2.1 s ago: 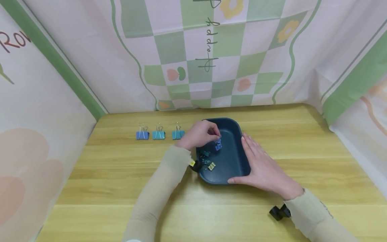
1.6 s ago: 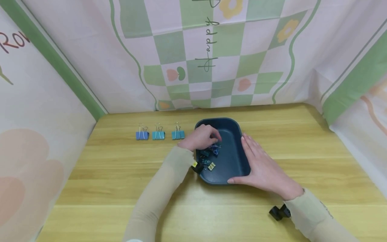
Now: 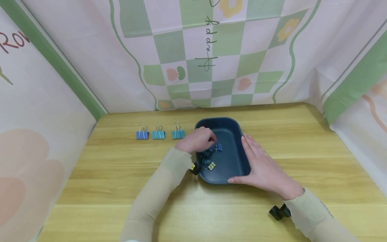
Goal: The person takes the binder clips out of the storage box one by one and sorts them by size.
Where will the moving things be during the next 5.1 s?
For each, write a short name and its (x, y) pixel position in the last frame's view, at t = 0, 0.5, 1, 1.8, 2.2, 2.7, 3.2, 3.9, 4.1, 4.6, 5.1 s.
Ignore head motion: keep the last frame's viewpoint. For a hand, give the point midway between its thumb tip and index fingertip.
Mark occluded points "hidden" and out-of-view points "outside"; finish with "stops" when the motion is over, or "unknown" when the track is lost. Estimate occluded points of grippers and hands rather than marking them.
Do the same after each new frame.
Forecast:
medium blue binder clip: (211, 149) (212, 148) (213, 137) (172, 131) (164, 141) (160, 147) (160, 148) stops
left hand: (224, 143) (222, 149) (221, 137) (184, 132) (173, 140) (169, 147) (168, 148) (167, 138) (177, 135) (211, 142) (219, 146)

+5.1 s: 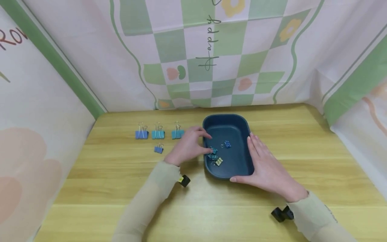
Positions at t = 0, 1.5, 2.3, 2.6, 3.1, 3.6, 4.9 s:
medium teal binder clip: (213, 151) hidden (220, 143) (206, 132) (170, 128) (141, 136) (139, 149)
left hand: (220, 145) (231, 157) (227, 141) (214, 130) (178, 124) (147, 133) (151, 136)

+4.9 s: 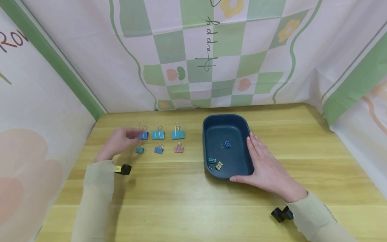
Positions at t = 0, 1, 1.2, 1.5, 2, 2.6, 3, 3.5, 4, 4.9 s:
small yellow binder clip: (219, 165) (219, 165) (219, 165) (219, 165) (219, 165) (227, 160) (229, 155) (207, 141) (177, 136) (154, 158)
left hand: (151, 137) (208, 138) (219, 144) (228, 154) (229, 165) (236, 161) (239, 157) (218, 143) (186, 135) (161, 156)

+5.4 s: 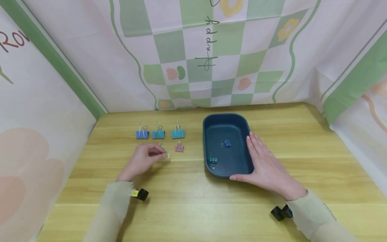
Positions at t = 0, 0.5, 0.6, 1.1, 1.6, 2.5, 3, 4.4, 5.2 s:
small yellow binder clip: (167, 155) (182, 164) stops
small teal binder clip: (213, 160) (213, 160) (213, 160) (213, 160) (213, 160) (213, 160) (213, 160) (220, 163) (222, 164)
left hand: (175, 155) (189, 163) (190, 163) (190, 164) (189, 163) (206, 144) (224, 152) (232, 157) (230, 164)

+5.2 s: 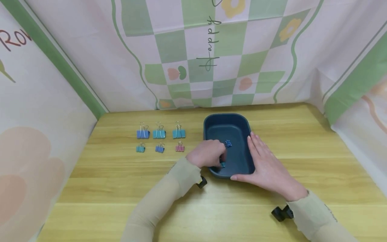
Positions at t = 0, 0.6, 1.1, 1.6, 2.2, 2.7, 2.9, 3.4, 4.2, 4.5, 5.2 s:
small teal binder clip: (223, 164) (227, 159) (208, 133) (171, 135) (163, 162) (160, 164) stops
left hand: (231, 164) (236, 160) (217, 135) (180, 137) (172, 163) (168, 164) (168, 157) (200, 137) (241, 141) (241, 142) (239, 146)

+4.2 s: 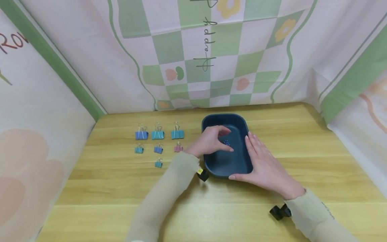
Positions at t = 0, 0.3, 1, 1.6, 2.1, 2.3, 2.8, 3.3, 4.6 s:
small blue binder clip: (227, 143) (227, 143) (229, 145) (233, 145) (232, 149) (232, 147) (233, 150) (235, 148) (145, 152)
left hand: (239, 141) (239, 142) (238, 146) (241, 146) (242, 149) (245, 150) (241, 151) (243, 148) (155, 149)

